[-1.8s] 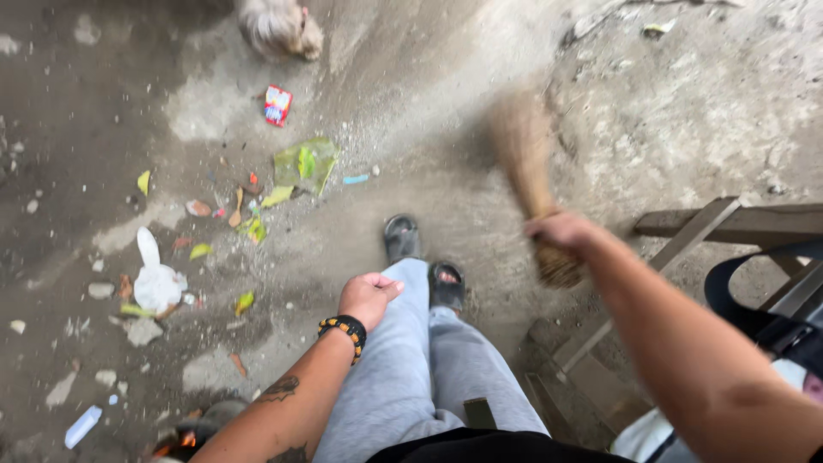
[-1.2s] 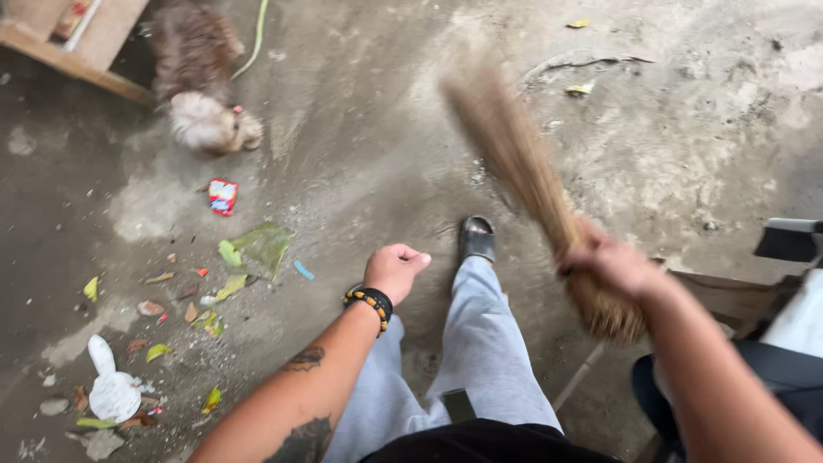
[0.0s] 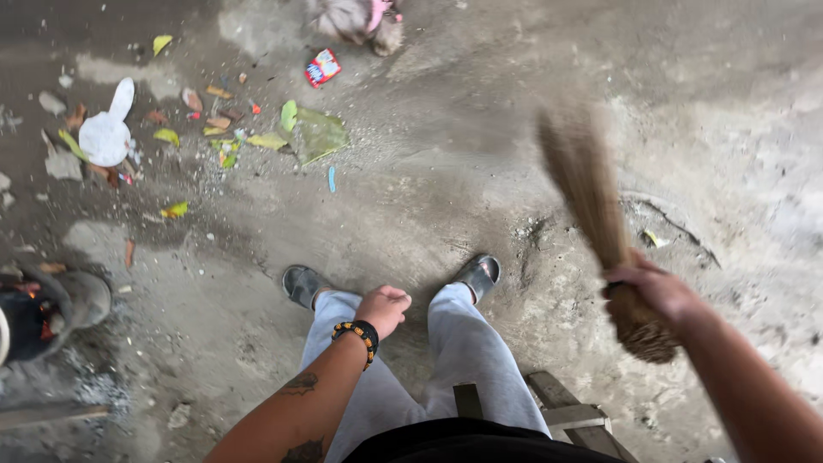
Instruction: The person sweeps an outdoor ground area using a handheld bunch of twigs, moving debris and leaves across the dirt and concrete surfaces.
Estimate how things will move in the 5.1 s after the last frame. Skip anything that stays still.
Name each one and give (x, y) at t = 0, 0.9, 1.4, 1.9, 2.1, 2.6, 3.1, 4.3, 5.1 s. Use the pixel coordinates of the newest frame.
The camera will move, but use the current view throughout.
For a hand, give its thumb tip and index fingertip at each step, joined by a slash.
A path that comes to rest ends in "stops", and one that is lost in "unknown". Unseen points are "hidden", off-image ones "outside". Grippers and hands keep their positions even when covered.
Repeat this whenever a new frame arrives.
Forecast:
twig broom: (604, 231) (307, 219) (73, 180) (135, 62) (15, 18) outside outside outside outside
red snack wrapper: (321, 67) (321, 67) (321, 67) (321, 67) outside outside stops
large green banana leaf piece: (316, 134) (316, 134) (131, 78) (108, 75) stops
left hand: (408, 295)/(402, 296) (216, 318)/(224, 317) (192, 272)/(199, 273) (193, 159)/(202, 165) (191, 132)/(200, 135) (118, 60)/(125, 61) outside outside outside
right hand: (608, 278)/(608, 257) (303, 253)/(327, 250) (81, 207)/(99, 199) (120, 83)/(143, 90) (48, 35)/(72, 40) outside outside outside outside

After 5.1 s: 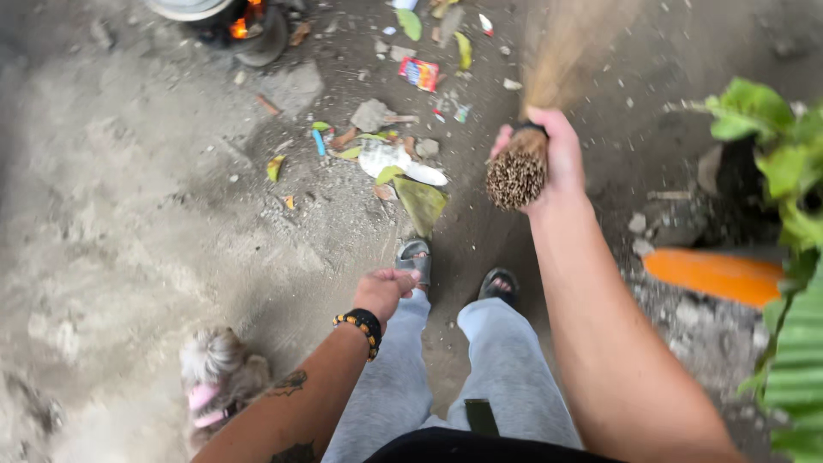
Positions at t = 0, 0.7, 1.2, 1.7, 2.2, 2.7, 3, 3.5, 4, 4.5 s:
twig broom: (540, 109) (489, 341) (600, 226) (549, 183) (313, 322) (237, 340) (303, 238) (246, 184) (266, 156) (465, 39)
pink and white bunny-shaped plastic piece: (388, 161) (388, 161) (518, 2) hidden hidden hidden outside stops
red snack wrapper: (419, 73) (419, 73) (419, 73) (419, 73) (419, 73) (419, 73) (419, 73) (419, 73) (419, 73) (461, 32)
large green banana leaf piece: (420, 203) (420, 203) (561, 39) outside outside outside outside outside outside outside
left hand: (419, 276)/(415, 282) (447, 339)/(447, 346) (507, 331)/(497, 336) (474, 320)/(467, 318) (370, 346)/(373, 347) (362, 341)/(355, 337) (346, 335)/(352, 331) (330, 335)/(334, 332) (363, 291)/(366, 291) (446, 235)/(444, 240)
right hand: (530, 107)/(512, 118) (531, 344)/(517, 345) (625, 276)/(594, 230) (554, 203)/(550, 215) (333, 322)/(343, 338) (249, 356)/(269, 372) (303, 254)/(313, 266) (256, 169)/(272, 177) (283, 148)/(292, 161) (479, 59)/(477, 69)

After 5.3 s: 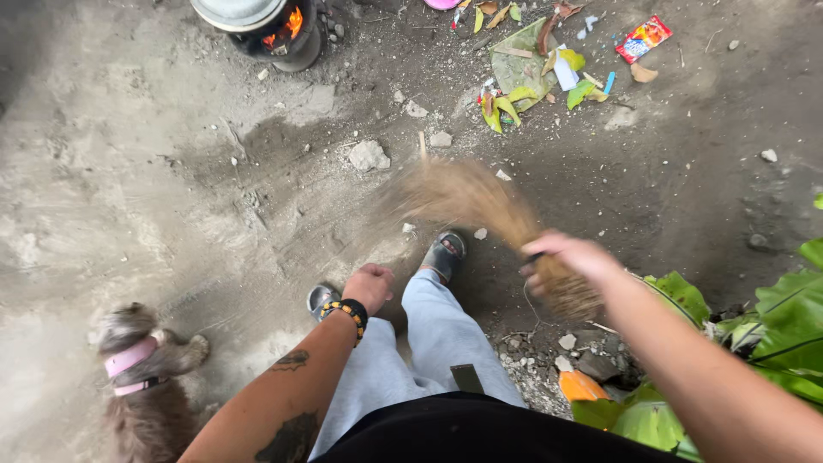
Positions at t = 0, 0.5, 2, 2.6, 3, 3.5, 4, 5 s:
twig broom: (508, 221) (480, 237) outside outside outside outside outside outside
left hand: (389, 277)/(387, 278) (413, 252)/(413, 254) (438, 97)/(435, 104) (480, 81)/(477, 92) (557, 85)/(552, 92) (623, 101)/(615, 107) (684, 65)/(679, 70) outside
right hand: (524, 247)/(524, 246) (509, 258)/(502, 254) outside outside outside outside outside outside

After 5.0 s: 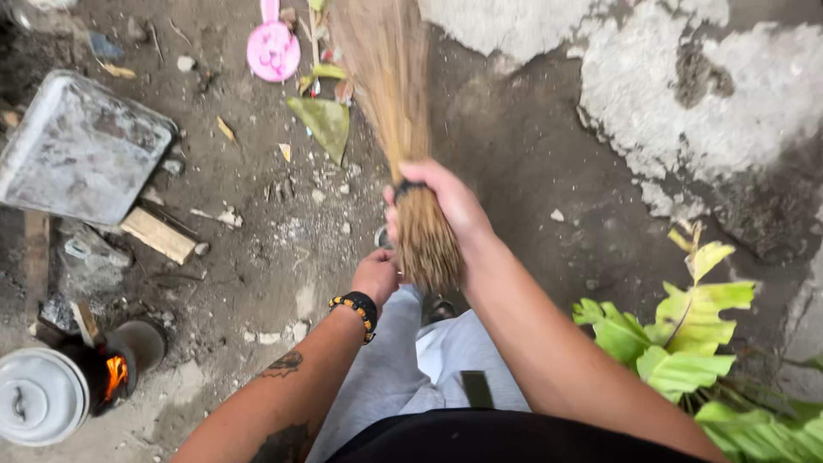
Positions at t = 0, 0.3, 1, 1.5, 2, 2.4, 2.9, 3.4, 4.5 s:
twig broom: (406, 148) (423, 61) outside outside (567, 220) outside (432, 56) outside (258, 28)
left hand: (401, 255)/(406, 260) (426, 208)/(429, 208) (589, 58)/(580, 66) (595, 59)/(587, 74) (496, 229)/(496, 240) (519, 108)/(519, 123) (473, 138)/(477, 145) (443, 157)/(449, 162) (387, 209)/(388, 212)
right hand: (408, 170)/(397, 191) (409, 46)/(399, 70) outside outside (621, 189)/(603, 210) outside (455, 38)/(471, 59) outside outside/(285, 4)

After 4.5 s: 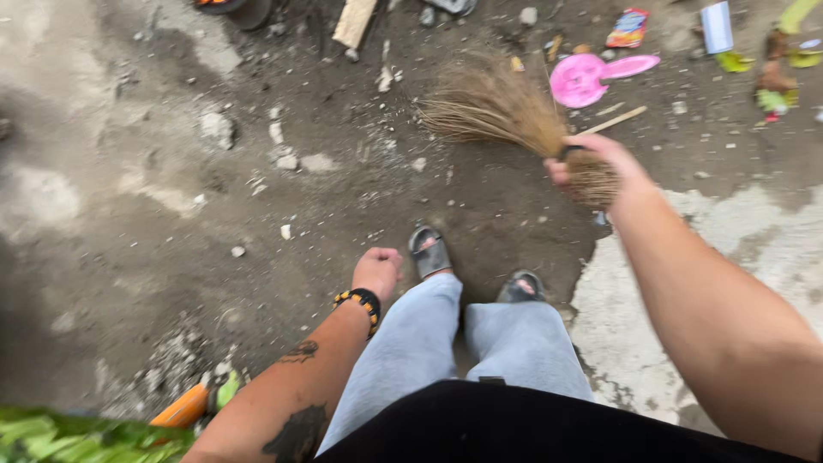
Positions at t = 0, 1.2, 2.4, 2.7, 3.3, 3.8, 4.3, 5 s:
twig broom: (534, 131) (715, 110) outside outside outside outside outside outside
left hand: (398, 258)/(396, 258) (642, 129)/(630, 139) outside outside outside outside outside outside
right hand: (571, 137)/(559, 151) (759, 137)/(710, 145) outside outside outside outside outside outside

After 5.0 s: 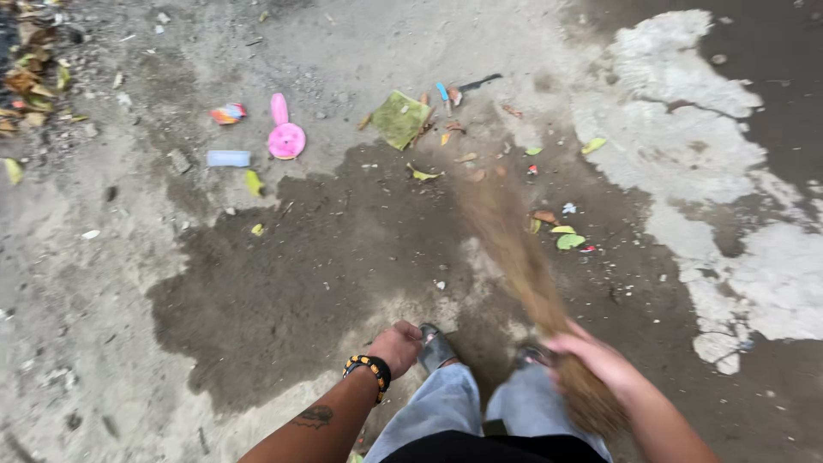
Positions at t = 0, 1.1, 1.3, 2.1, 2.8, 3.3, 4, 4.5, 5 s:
twig broom: (538, 296) (770, 272) (571, 219) (534, 125) (484, 9) outside outside (409, 1) outside
large green banana leaf piece: (400, 118) (400, 118) (400, 118) (400, 118) (400, 118) (400, 118) (400, 118) (400, 118) outside
left hand: (418, 345)/(416, 340) (470, 269)/(465, 264) (467, 257)/(459, 253) (420, 130)/(415, 137) (410, 58)/(408, 65) (437, 6)/(433, 16) (430, 19)/(425, 30) (440, 15)/(436, 25) outside
right hand: (553, 342)/(554, 319) (726, 284)/(719, 309) (547, 233)/(548, 239) (519, 139)/(521, 151) (468, 24)/(473, 38) outside outside outside outside

